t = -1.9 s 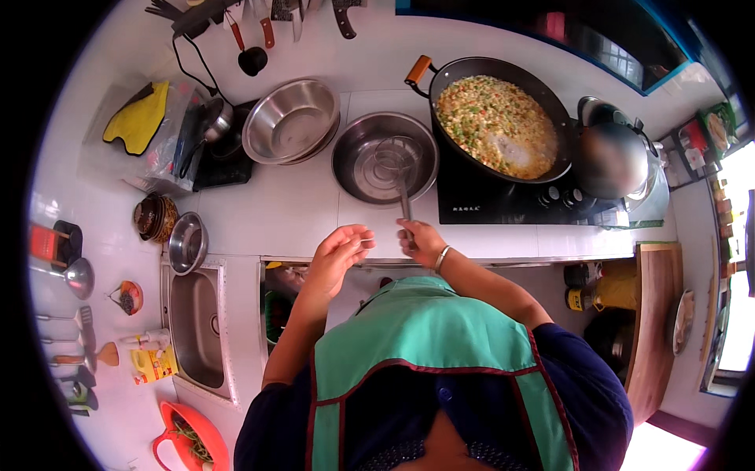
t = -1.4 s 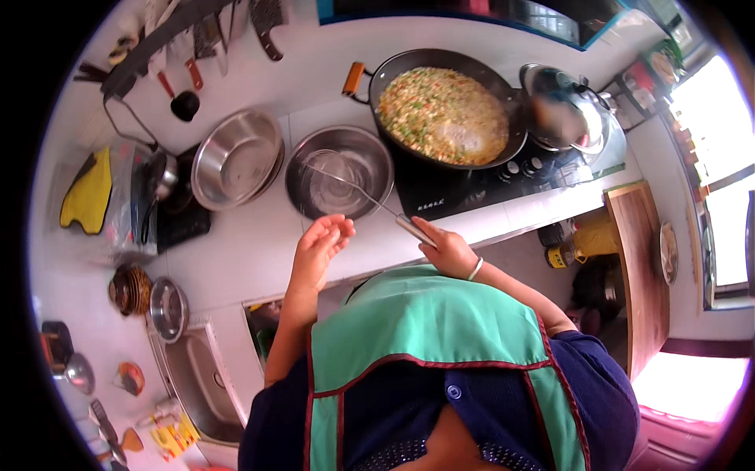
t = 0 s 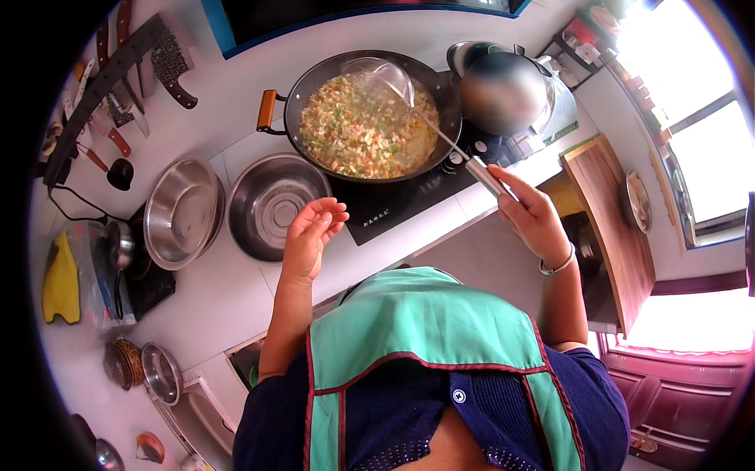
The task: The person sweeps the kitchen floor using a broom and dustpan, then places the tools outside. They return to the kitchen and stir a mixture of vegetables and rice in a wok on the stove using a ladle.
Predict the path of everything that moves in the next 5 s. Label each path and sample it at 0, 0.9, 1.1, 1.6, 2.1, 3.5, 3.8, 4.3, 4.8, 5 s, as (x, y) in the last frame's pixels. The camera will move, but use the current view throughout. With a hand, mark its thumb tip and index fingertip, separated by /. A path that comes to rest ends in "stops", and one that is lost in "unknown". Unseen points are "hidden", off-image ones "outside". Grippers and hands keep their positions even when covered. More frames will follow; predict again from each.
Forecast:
metal wire skimmer ladle: (422, 118) (410, 72) (406, 107) (430, 82) (375, 141) (396, 148) (425, 107) (425, 142) (419, 101) (424, 87)
left hand: (328, 213)/(334, 201) (328, 223)/(330, 209) (332, 224)/(334, 212) (309, 224)/(316, 213) (280, 243)/(285, 230) (311, 225)/(317, 214) (306, 230)/(309, 218) (306, 230)/(310, 218) (286, 232)/(291, 219) (282, 238)/(287, 225)
right hand: (499, 201)/(487, 173) (459, 116)/(451, 97) (449, 139)/(437, 121) (494, 170)/(495, 148) (452, 188)/(448, 168) (476, 189)/(467, 169) (487, 153)/(480, 136) (486, 193)/(482, 180) (473, 159)/(475, 137) (470, 145)/(471, 127)

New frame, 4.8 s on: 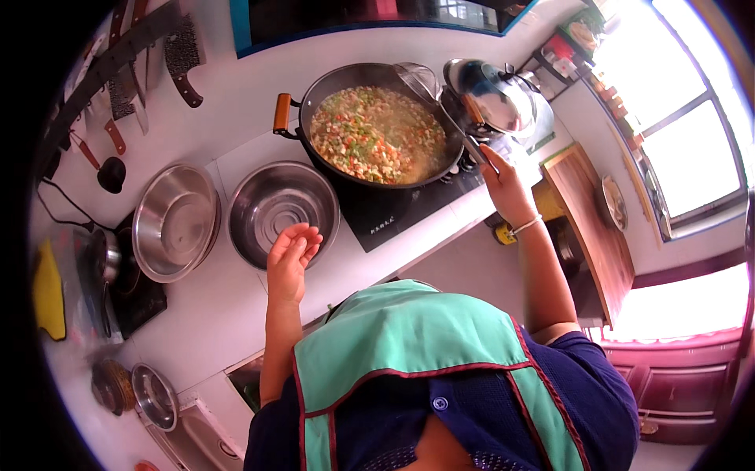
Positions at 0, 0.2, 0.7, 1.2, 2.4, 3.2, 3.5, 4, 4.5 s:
metal wire skimmer ladle: (446, 114) (440, 103) (386, 131) (456, 134) (429, 160) (411, 124) (442, 135) (422, 155) (421, 154)
left hand: (302, 238)/(306, 226) (297, 245)/(300, 232) (314, 245)/(315, 233) (330, 243)/(335, 232) (338, 243)/(340, 231) (323, 245)/(325, 233) (322, 239)/(327, 228) (322, 248)/(325, 235) (333, 240)/(336, 228)
right hand: (481, 168)/(481, 149) (474, 156)/(474, 140) (448, 166)/(438, 145) (514, 202)/(510, 181) (498, 186)/(492, 171) (458, 156)/(454, 146) (506, 186)/(500, 168) (468, 199)/(460, 185) (476, 197)/(470, 179)

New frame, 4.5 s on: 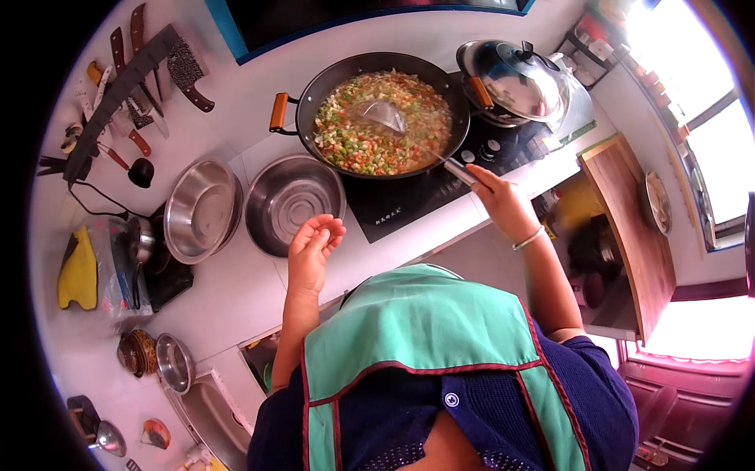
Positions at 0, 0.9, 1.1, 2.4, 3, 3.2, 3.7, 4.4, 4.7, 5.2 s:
metal wire skimmer ladle: (419, 141) (388, 134) (418, 120) (314, 218) (324, 221) stops
left hand: (325, 229)/(329, 218) (316, 243)/(318, 230) (318, 247)/(322, 235) (301, 268)/(306, 259) (290, 333)/(293, 320) (337, 383)/(338, 370) (374, 454)/(370, 442) outside outside outside
right hand: (475, 186)/(471, 167) (454, 170)/(444, 151) (478, 188)/(474, 167) (370, 253)/(359, 232) (351, 315)/(336, 311) (387, 358)/(374, 355) (431, 408)/(418, 405) outside outside outside

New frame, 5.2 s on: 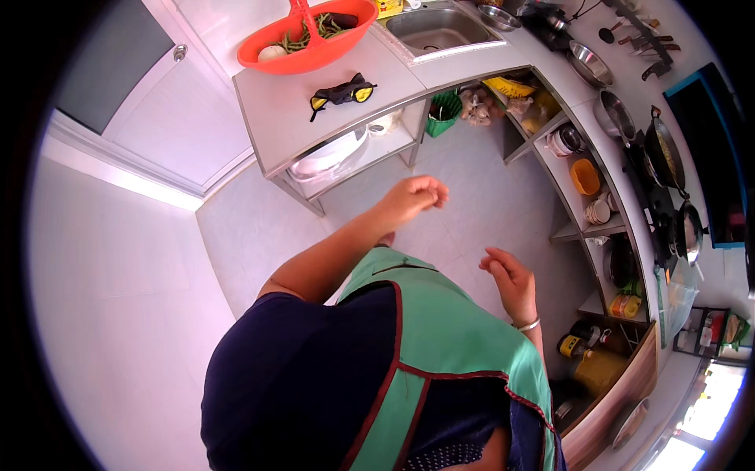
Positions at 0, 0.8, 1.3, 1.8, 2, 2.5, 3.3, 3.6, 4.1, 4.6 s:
black and yellow cloth: (342, 93) (337, 98) (253, 143) (365, 310) stops
left hand: (436, 195)/(444, 194) (338, 120)/(342, 109) (245, 149)/(248, 139) (346, 91)/(361, 76) (373, 159)/(400, 149) (468, 381)/(495, 379) (596, 423)/(603, 418) (601, 434)/(608, 429) outside/(554, 466) outside
right hand: (494, 264)/(490, 253) (354, 117)/(350, 109) (267, 146)/(261, 142) (424, 198)/(441, 180) (403, 389)/(435, 380) outside outside outside outside outside

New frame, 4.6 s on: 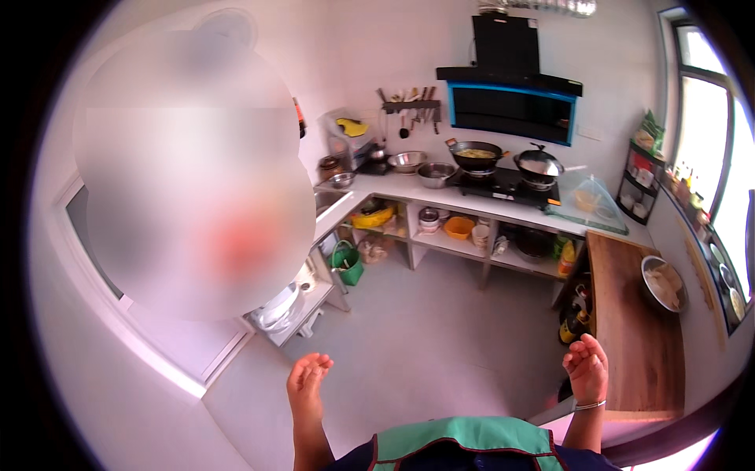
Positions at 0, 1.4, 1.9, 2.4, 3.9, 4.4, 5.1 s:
right hand: (596, 358)/(586, 335) (667, 214)/(670, 173) (630, 196)/(635, 164) (695, 265)/(707, 211) (656, 352)/(645, 342) stops

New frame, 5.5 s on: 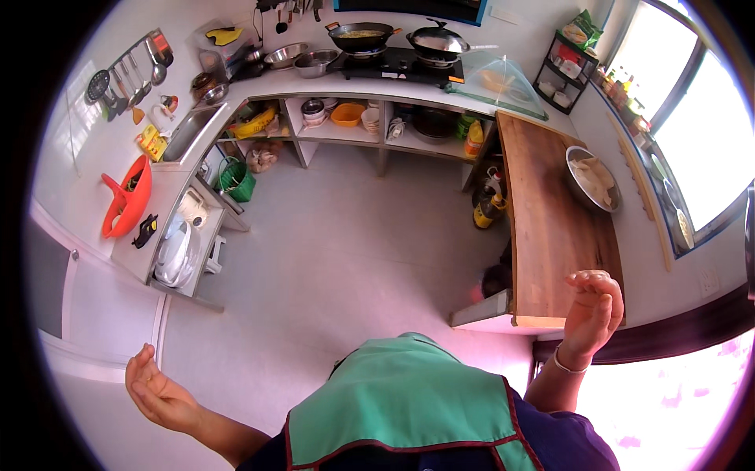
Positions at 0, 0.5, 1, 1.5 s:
left hand: (134, 387)/(134, 355) (156, 379)/(153, 366) (179, 371)/(174, 381) (153, 379)/(145, 359)
right hand: (610, 300)/(591, 277) (602, 292)/(587, 276) (592, 278)/(577, 266) (583, 272)/(567, 262)

